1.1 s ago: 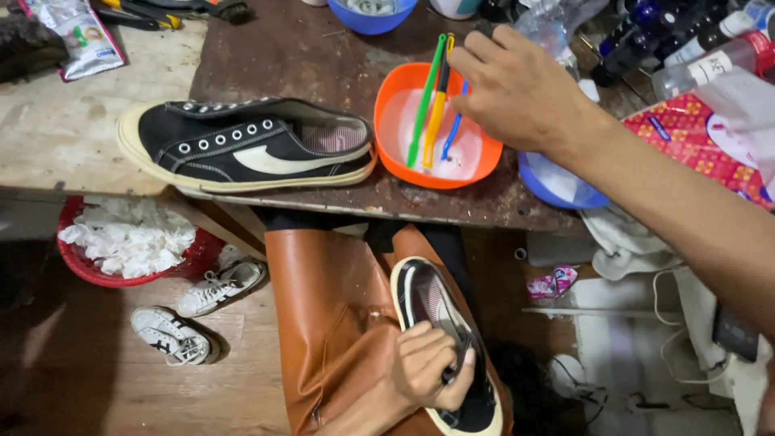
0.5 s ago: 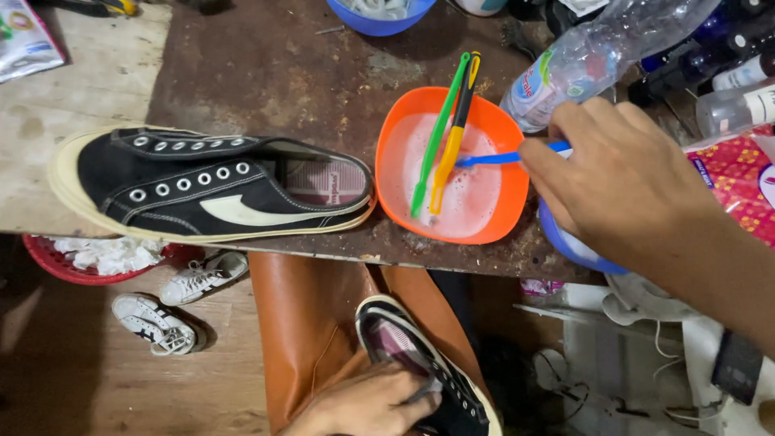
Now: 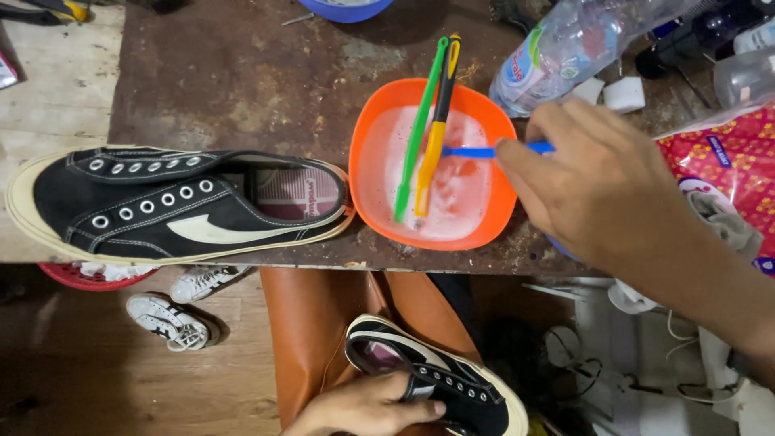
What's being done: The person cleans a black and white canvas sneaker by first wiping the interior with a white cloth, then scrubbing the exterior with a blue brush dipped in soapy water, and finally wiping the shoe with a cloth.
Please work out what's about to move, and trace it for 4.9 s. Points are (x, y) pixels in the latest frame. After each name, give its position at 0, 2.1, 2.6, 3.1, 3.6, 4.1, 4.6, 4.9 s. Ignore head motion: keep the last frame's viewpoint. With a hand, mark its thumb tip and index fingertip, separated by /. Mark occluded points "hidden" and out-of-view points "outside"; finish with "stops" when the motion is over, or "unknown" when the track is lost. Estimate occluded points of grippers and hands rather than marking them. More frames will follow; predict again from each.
black and white canvas sneaker: (441, 380) (470, 383) (472, 393) (458, 403) (455, 404) (451, 406) (451, 398) (450, 398)
blue toothbrush: (494, 151) hidden hidden (582, 412) (533, 402) (535, 372) (545, 374) (511, 368)
left hand: (441, 408)/(441, 391) (449, 395)/(461, 400) (455, 405)/(460, 410) (435, 404)/(468, 385) (433, 421)/(467, 401) (438, 416)/(465, 401) (439, 409)/(469, 395) (438, 405)/(467, 387)

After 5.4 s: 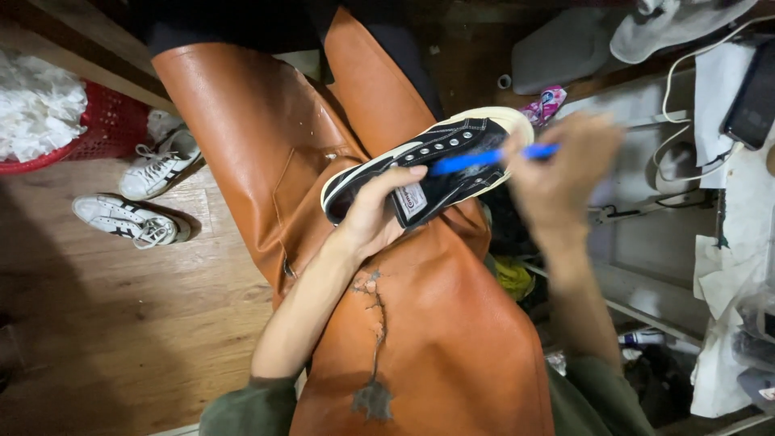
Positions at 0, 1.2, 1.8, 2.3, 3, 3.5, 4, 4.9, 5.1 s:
black and white canvas sneaker: (431, 167) (425, 173) (431, 175) (429, 176) (432, 175) (435, 174) (437, 184) stops
blue toothbrush: (494, 157) (437, 214) (431, 216) (459, 198) (517, 170) (529, 148) (532, 136) (535, 195) (558, 187)
left hand: (425, 170)/(445, 167) (394, 166)/(437, 162) (379, 158)/(435, 151) (369, 153)/(436, 149) (393, 170)/(438, 154) (407, 184)/(443, 165) (415, 200)/(444, 176) (411, 193)/(443, 169) (414, 191)/(444, 176)
right hand: (526, 119)/(554, 141) (485, 159)/(499, 187) (482, 165)/(487, 200) (512, 156)/(514, 184) (571, 128)/(578, 159) (573, 95)/(608, 120) (561, 65)/(597, 96) (590, 174)/(592, 199) (596, 171)/(598, 198)

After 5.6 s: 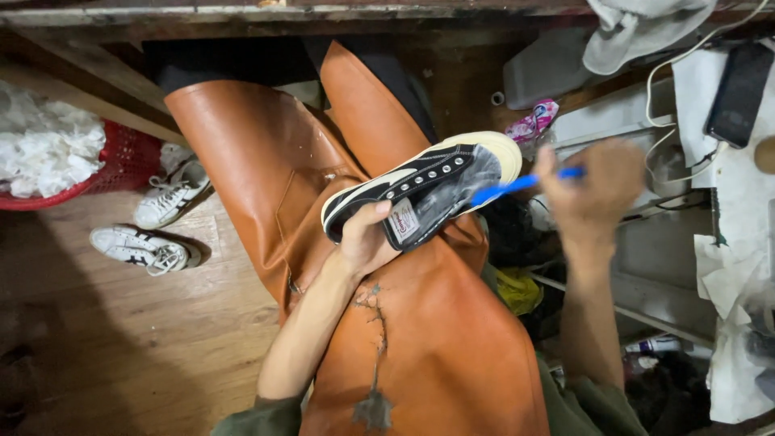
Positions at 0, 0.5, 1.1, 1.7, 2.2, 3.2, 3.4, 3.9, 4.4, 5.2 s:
blue toothbrush: (527, 183) (478, 200) (461, 201) (439, 215) (453, 197) (466, 200) (495, 185) (541, 167) (515, 175) (508, 181)
left hand: (391, 192)/(431, 184) (399, 200)/(431, 187) (404, 205)/(430, 186) (381, 192)/(423, 171) (369, 185)/(423, 169) (392, 204)/(427, 184) (397, 205)/(429, 183) (404, 216)/(434, 184) (406, 217)/(434, 188) (407, 215)/(438, 194)
right hand: (546, 150)/(565, 177) (516, 156)/(531, 183) (500, 145)/(522, 173) (483, 157)/(494, 190) (496, 150)/(499, 183) (529, 163)/(529, 196) (561, 143)/(562, 174) (582, 135)/(595, 159) (556, 143)/(562, 152) (564, 136)/(571, 160)

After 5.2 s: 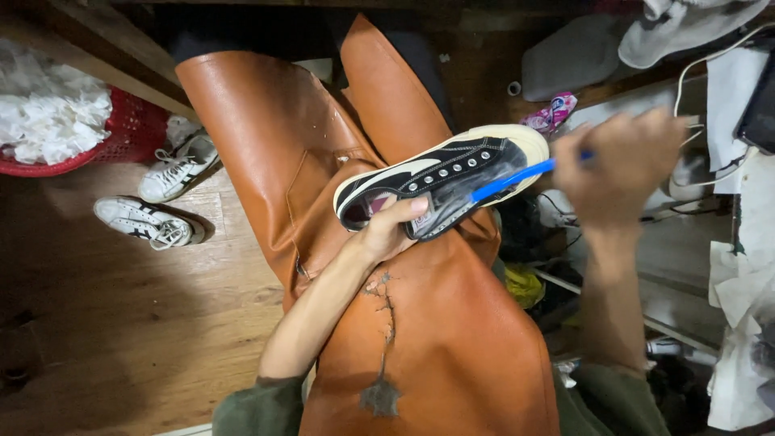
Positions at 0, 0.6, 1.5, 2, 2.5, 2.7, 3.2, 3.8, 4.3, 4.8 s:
blue toothbrush: (532, 172) (552, 150) (518, 178) (462, 209) (448, 206) (450, 189) (485, 179) (491, 186) (498, 182) (497, 184)
left hand: (425, 202)/(457, 182) (422, 201)/(452, 172) (368, 165)/(452, 155) (352, 157)/(450, 152) (348, 154)/(459, 156) (348, 150)/(458, 154) (350, 149)/(457, 147) (351, 158)/(450, 156) (365, 144)/(460, 148) (365, 158)/(457, 160)
right hand: (595, 128)/(602, 154) (609, 121)/(608, 142) (567, 157)/(555, 180) (521, 166)/(521, 198) (477, 135)/(484, 169) (468, 120)/(489, 151) (526, 135)/(536, 165) (543, 151)/(542, 182) (554, 150)/(552, 182) (563, 151)/(558, 189)

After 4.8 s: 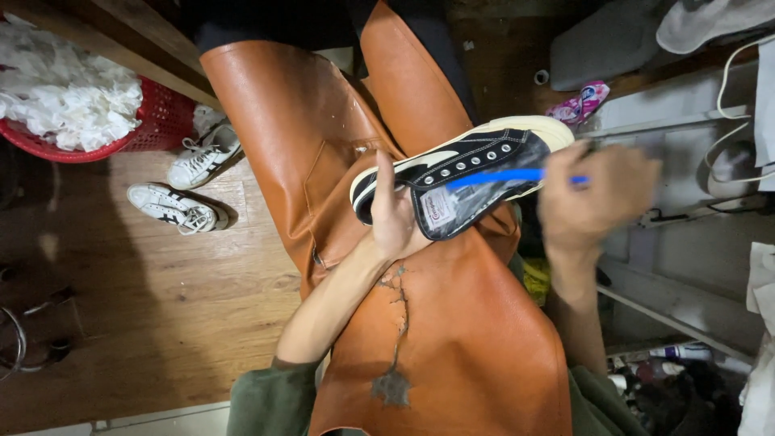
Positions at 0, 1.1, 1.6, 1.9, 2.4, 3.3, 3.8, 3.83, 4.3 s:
blue toothbrush: (517, 176) (540, 163) (527, 164) (557, 154) (556, 167) (466, 201) (564, 167) (550, 173) (540, 176)
left hand: (381, 149)/(475, 151) (373, 164)/(467, 143) (371, 158)/(474, 141) (377, 160)/(473, 141) (384, 168)/(468, 145) (369, 146)/(469, 138) (377, 147)/(471, 140) stops
right hand: (589, 142)/(582, 182) (595, 146)/(585, 174) (609, 140)/(599, 173) (658, 125)/(645, 162) (625, 123)/(631, 151) (529, 145)/(539, 189) (635, 132)/(628, 171) (624, 137)/(619, 174) (602, 156)/(590, 192)

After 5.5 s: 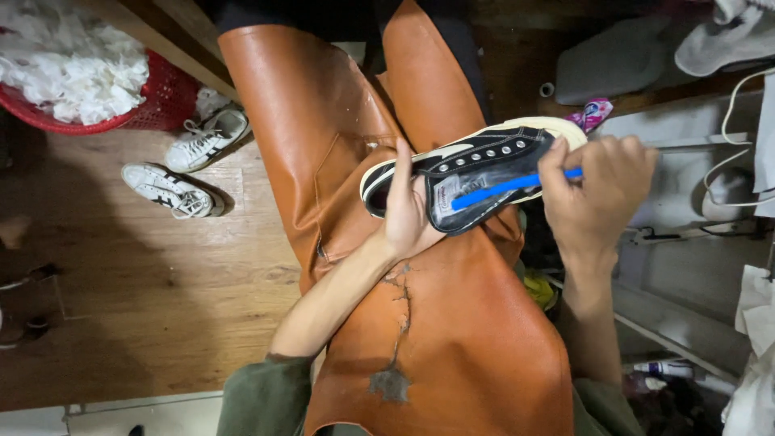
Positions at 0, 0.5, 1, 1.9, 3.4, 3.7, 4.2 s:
blue toothbrush: (517, 184) (531, 192) (532, 183) (490, 194) (490, 198) (496, 188) (572, 165)
left hand: (405, 139)/(489, 144) (447, 180)/(486, 171) (444, 183)/(485, 183) (415, 167)/(485, 168) (403, 154)/(486, 159) (395, 162)/(491, 167) (392, 162)/(484, 153)
right hand: (564, 138)/(576, 169) (581, 152)/(582, 186) (588, 147)/(588, 180) (540, 137)/(551, 172) (561, 137)/(569, 179) (570, 154)/(561, 186) (643, 131)/(647, 166)

